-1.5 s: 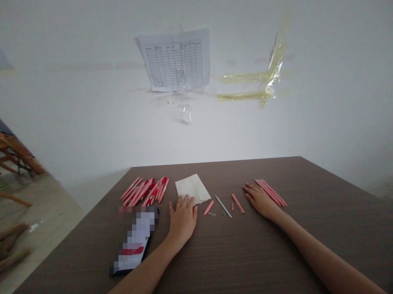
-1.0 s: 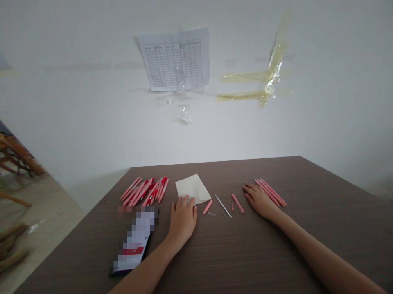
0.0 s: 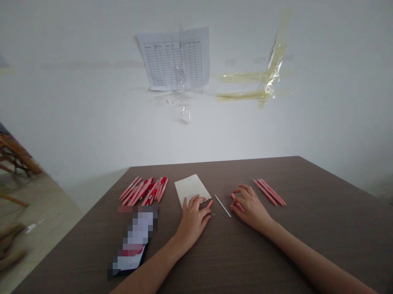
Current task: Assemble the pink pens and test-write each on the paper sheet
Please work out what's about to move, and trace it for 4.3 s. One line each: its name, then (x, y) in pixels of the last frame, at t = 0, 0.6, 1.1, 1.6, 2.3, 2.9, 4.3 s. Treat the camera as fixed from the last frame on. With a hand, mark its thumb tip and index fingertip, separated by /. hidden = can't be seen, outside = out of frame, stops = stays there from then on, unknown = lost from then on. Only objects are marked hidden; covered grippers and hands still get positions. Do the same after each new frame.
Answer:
small pink click plunger: (233, 205) (232, 204) (233, 203) (231, 205) (220, 213) (220, 216) (220, 216)
right hand: (234, 205)/(234, 206) (232, 206)/(231, 207) (234, 206)/(231, 206) (235, 204)/(234, 206) (226, 212)/(224, 215) (226, 215)/(223, 218) (223, 215)/(222, 218)

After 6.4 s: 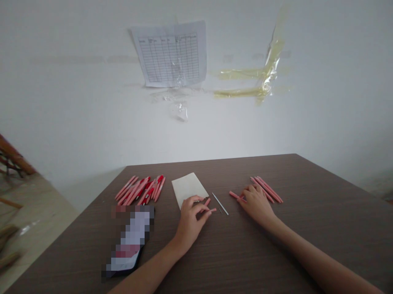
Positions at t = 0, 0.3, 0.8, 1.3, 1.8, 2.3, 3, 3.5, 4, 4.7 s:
pink pen rear barrel with clip: (237, 198) (234, 196) (227, 205) (226, 209) (223, 212) (224, 212) (227, 206) (226, 208) (225, 210) (227, 202)
small pink click plunger: (213, 210) (213, 209) (213, 209) (213, 211) (211, 212) (209, 219) (210, 217) (211, 211) (212, 213) (216, 199)
left hand: (209, 211)/(209, 211) (209, 211)/(209, 210) (208, 211)/(209, 210) (208, 210)/(210, 208) (208, 208)/(211, 202) (208, 214)/(209, 211) (208, 217)/(206, 219) (207, 211)/(207, 211) (208, 213)/(209, 213) (206, 209)/(207, 206)
right hand: (239, 197)/(241, 197) (236, 196)/(236, 195) (229, 204)/(228, 203) (228, 208)/(226, 207) (228, 211)/(225, 211) (227, 212)/(224, 211) (229, 206)/(227, 205) (229, 207)/(226, 206) (229, 209)/(225, 208) (229, 202)/(227, 201)

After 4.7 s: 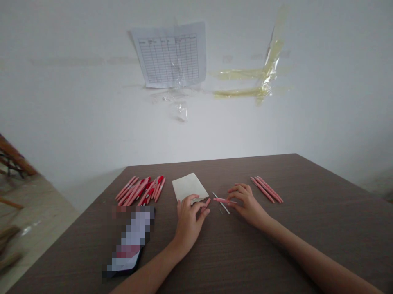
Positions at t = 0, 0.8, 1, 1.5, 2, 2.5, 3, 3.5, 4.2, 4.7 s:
pink pen rear barrel with clip: (227, 202) (233, 190) (233, 191) (235, 194) (234, 196) (230, 195) stops
left hand: (206, 209)/(207, 206) (206, 209)/(207, 207) (206, 209)/(207, 208) (205, 211)/(207, 209) (205, 212)/(206, 210) (205, 212)/(207, 210) (215, 220)/(221, 207) (214, 220)/(220, 211) (211, 215)/(217, 211) (208, 218)/(211, 217)
right hand: (229, 202)/(227, 201) (234, 192)/(232, 192) (234, 193)/(233, 192) (236, 195)/(236, 194) (235, 196)/(236, 197) (230, 206)/(229, 201) (230, 209)/(229, 207) (231, 206)/(230, 205) (232, 201)/(231, 203) (234, 203)/(232, 204)

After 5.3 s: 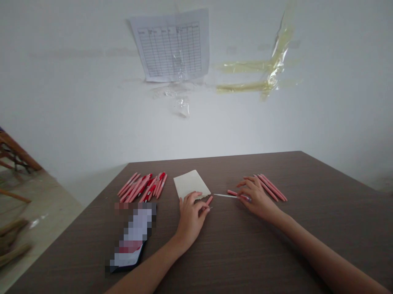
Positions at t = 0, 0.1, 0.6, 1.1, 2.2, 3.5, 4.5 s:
white ink refill: (228, 196) (227, 198) (225, 202) (223, 203) (221, 204) (225, 197) (228, 193)
small metal spring: (211, 207) (211, 207) (211, 205) (211, 206) (211, 207) (215, 199) (218, 195)
left hand: (206, 208)/(208, 209) (205, 207)/(208, 207) (206, 207)/(207, 206) (205, 207)/(208, 206) (206, 207)/(209, 207) (202, 208)/(202, 207) (198, 202)/(199, 201)
right hand: (241, 195)/(238, 198) (241, 195)/(238, 198) (240, 197)/(237, 200) (239, 198)/(235, 201) (234, 201)/(232, 203) (237, 194)/(234, 194) (238, 192)/(238, 192)

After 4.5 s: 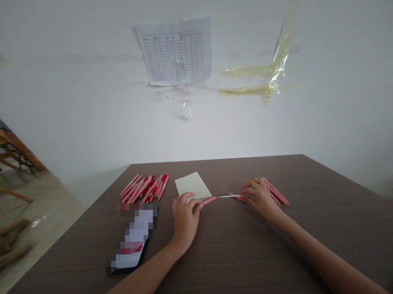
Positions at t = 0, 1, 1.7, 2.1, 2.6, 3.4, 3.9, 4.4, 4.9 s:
pink pen front barrel: (208, 202) (215, 207) (219, 210) (220, 211) (217, 209) (214, 207) stops
white ink refill: (230, 196) (228, 203) (227, 208) (227, 209) (226, 207) (225, 204) stops
left hand: (200, 204)/(201, 203) (207, 207)/(207, 206) (212, 211)/(213, 211) (212, 213)/(213, 212) (210, 210)/(211, 210) (207, 208)/(209, 208) stops
right hand: (240, 195)/(240, 195) (237, 200)/(235, 202) (234, 206)/(233, 207) (233, 207)/(232, 209) (234, 205)/(232, 206) (244, 197)/(243, 196) (248, 195)/(246, 195) (247, 195)/(244, 194) (245, 197)/(242, 196)

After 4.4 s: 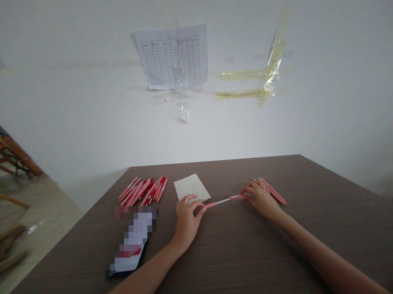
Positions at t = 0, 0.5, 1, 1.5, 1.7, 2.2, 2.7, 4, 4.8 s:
pink pen rear barrel with clip: (239, 197) (236, 198) (231, 203) (230, 204) stops
right hand: (244, 195)/(241, 195) (241, 197)/(239, 196) (237, 202)/(235, 202) (236, 203)/(234, 202) stops

